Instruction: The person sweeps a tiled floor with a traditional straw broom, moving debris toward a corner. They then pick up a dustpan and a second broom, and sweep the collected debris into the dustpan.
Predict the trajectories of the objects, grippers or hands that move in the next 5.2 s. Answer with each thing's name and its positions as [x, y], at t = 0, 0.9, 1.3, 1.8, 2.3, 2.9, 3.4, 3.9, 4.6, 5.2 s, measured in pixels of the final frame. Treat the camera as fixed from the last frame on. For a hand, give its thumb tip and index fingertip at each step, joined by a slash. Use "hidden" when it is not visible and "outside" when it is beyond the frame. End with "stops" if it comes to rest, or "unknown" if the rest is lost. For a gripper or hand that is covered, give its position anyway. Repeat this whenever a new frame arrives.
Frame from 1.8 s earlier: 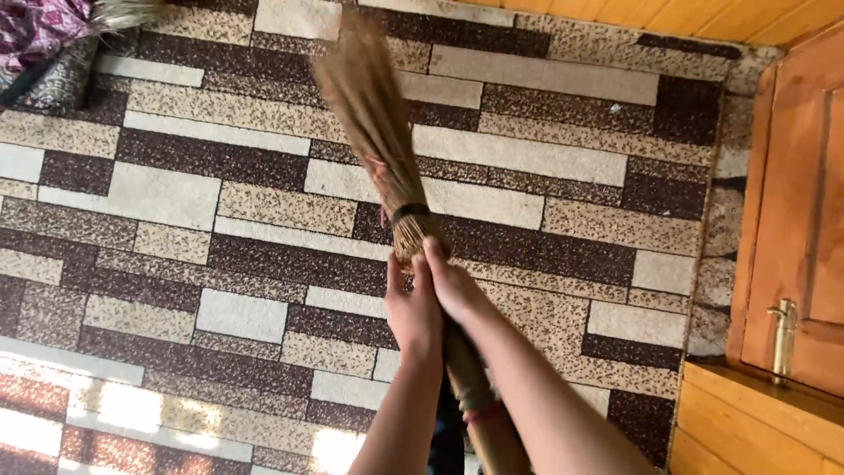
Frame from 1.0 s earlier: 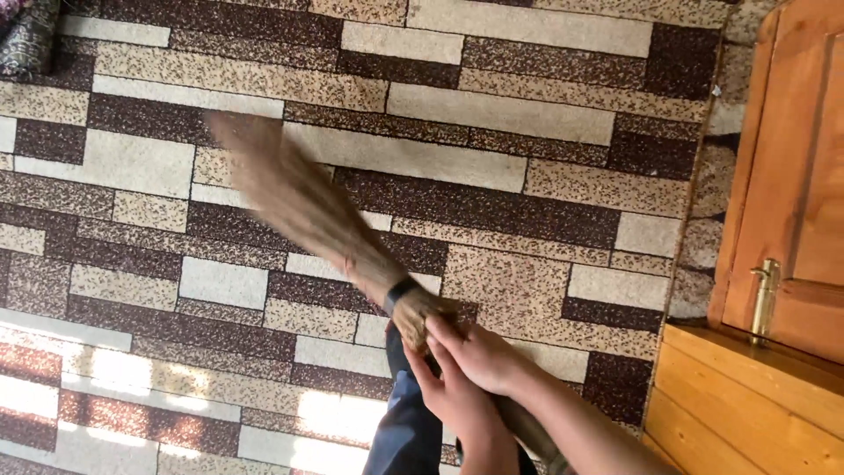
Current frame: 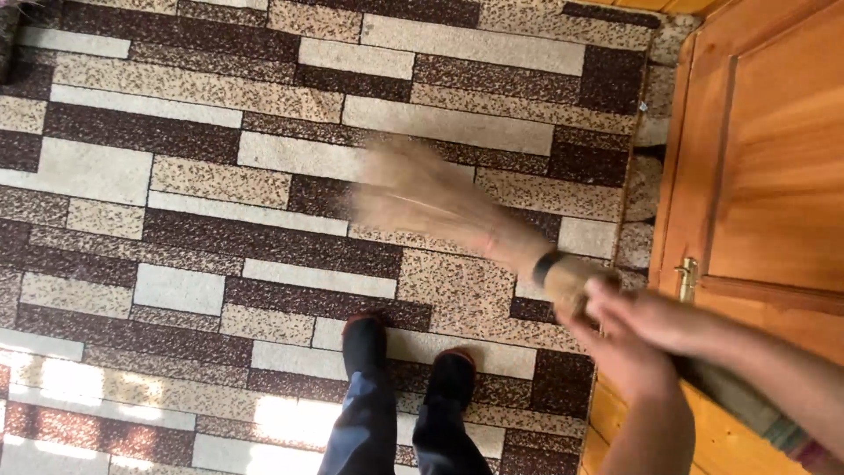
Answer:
brown straw broom: [527, 253] [509, 287] [528, 279] [546, 311] [492, 350] [502, 314] [423, 380] [444, 425] [454, 407] [446, 345]
left hand: [581, 305]/[565, 284] [572, 357]/[545, 338] [579, 351]/[532, 334] [577, 348]/[528, 328] [525, 392]/[479, 378] [501, 374]/[471, 357] [383, 458]/[375, 418] [376, 455]/[345, 435] [372, 406]/[328, 403] [372, 313]/[334, 306]
right hand: [570, 300]/[606, 349] [572, 334]/[578, 393] [586, 330]/[578, 386] [552, 345]/[560, 390] [516, 397]/[528, 434] [492, 350]/[474, 375] [418, 419]/[379, 430] [403, 449]/[344, 447] [404, 426]/[347, 394] [382, 338]/[333, 317]

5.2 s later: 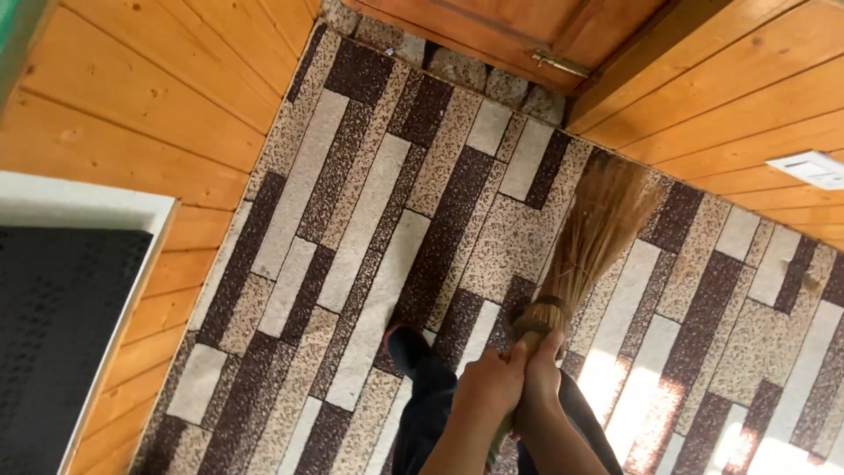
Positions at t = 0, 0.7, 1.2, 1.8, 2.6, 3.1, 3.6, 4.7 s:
brown straw broom: [561, 290] [505, 254] [486, 213] [498, 236] [537, 266] [558, 282] [527, 263] hidden
left hand: [522, 343]/[505, 369] [465, 315]/[467, 348] [479, 330]/[507, 349] [477, 335]/[503, 367] [453, 340]/[477, 357] [468, 265]/[479, 277] [391, 294]/[406, 297] [434, 18]/[511, 5]
right hand: [540, 336]/[510, 369] [471, 320]/[459, 357] [499, 278]/[471, 318] [530, 297]/[516, 335] unknown

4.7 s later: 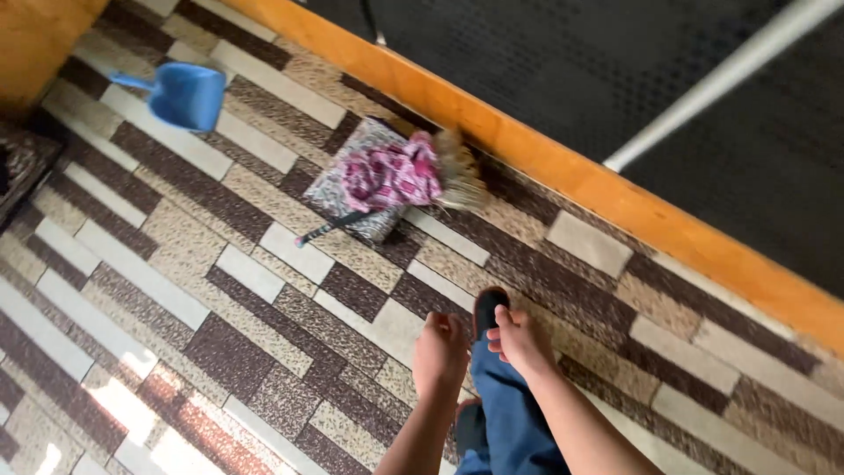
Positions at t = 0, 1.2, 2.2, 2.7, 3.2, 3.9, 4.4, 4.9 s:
grass broom with black wrapped handle: [389, 207] [389, 207] [394, 203] [393, 208] [389, 211] [395, 233] [428, 240] [368, 288]
left hand: [458, 311]/[462, 328] [396, 216]/[394, 210] [388, 216]/[390, 205] [383, 214]/[383, 209] [385, 223]/[382, 215] [391, 244]/[386, 240] [428, 254]/[423, 254] [304, 284]/[316, 288]
right hand: [507, 305]/[498, 319] [417, 212]/[420, 224] [406, 201]/[406, 200] [409, 209]/[411, 208] [409, 211]/[412, 210] [412, 228]/[414, 232] [424, 243]/[423, 257] [351, 278]/[359, 290]

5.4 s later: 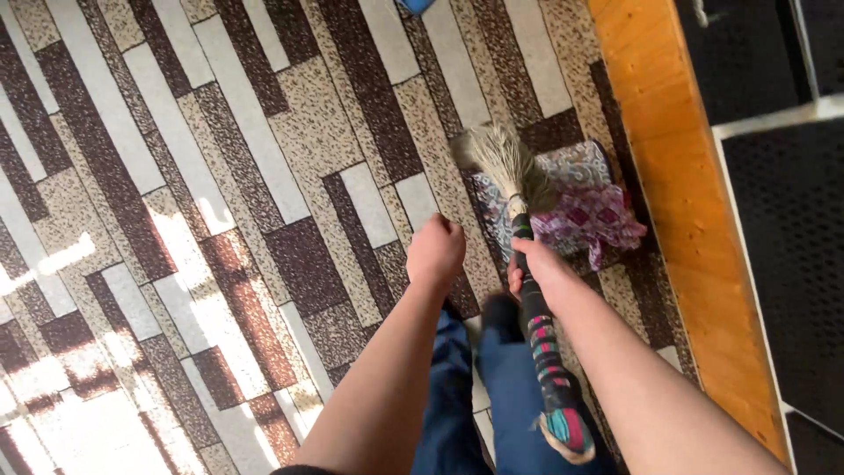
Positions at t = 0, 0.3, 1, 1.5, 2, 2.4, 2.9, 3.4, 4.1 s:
grass broom with black wrapped handle: [527, 264] [485, 174] outside outside outside outside outside outside outside
left hand: [453, 225]/[455, 232] [402, 128]/[407, 146] outside outside outside outside outside outside outside
right hand: [507, 241]/[508, 262] [462, 151]/[479, 171] outside outside outside outside stops

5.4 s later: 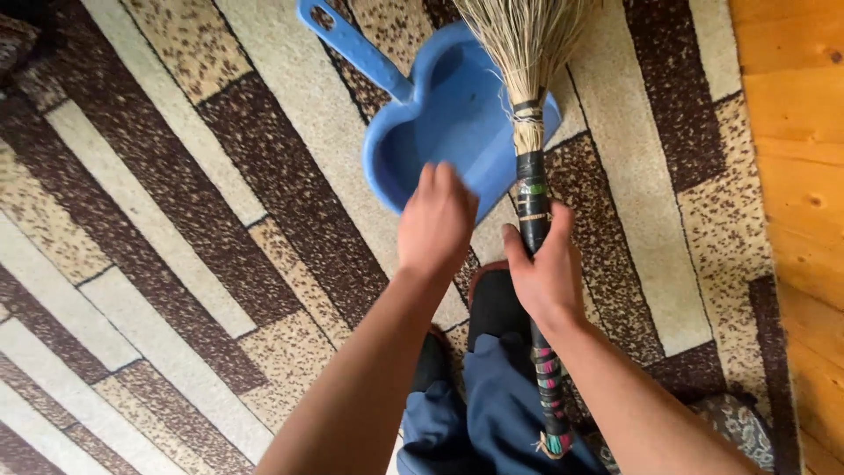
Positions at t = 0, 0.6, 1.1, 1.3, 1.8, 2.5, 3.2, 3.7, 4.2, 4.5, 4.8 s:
grass broom with black wrapped handle: [531, 185] [558, 180] [584, 174] [585, 177] [641, 243] hidden hidden hidden outside outside outside
blue plastic dustpan: [448, 125] [448, 125] [459, 146] [452, 158] [442, 232] hidden hidden hidden outside outside outside
left hand: [462, 196]/[450, 194] [449, 126]/[437, 73] [422, 110]/[390, 65] [418, 133]/[378, 116] [379, 211]/[317, 216] unknown
right hand: [506, 231]/[544, 209] [531, 226]/[564, 209] [546, 218]/[587, 203] [552, 226]/[593, 209] [598, 300]/[640, 278] unknown

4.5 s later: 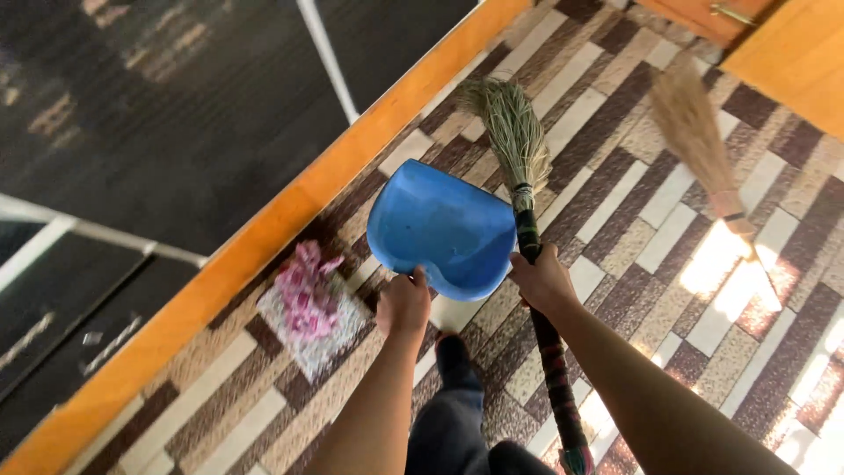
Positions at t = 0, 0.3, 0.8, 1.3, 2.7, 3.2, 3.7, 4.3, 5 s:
grass broom with black wrapped handle: [530, 251] [552, 212] [635, 145] [675, 77] [631, 58] [632, 89] [653, 79] [628, 65] [627, 79]
blue plastic dustpan: [440, 231] [478, 182] [537, 144] [585, 75] [566, 100] [564, 105] [565, 103] stops
left hand: [419, 270]/[418, 294] [457, 218]/[452, 244] [508, 175]/[500, 202] [555, 111]/[549, 142] [541, 123]/[535, 140] [541, 118]/[531, 137] [552, 124]/[528, 120] [560, 104]/[542, 100] [559, 116]/[546, 115]
right hand: [516, 255]/[537, 261] [538, 212]/[553, 223] [625, 143]/[636, 158] [665, 73]/[678, 88] [627, 56]/[634, 50] [624, 56]/[623, 62] [645, 51]/[646, 51] [617, 71]/[630, 41] [618, 80]/[628, 65]

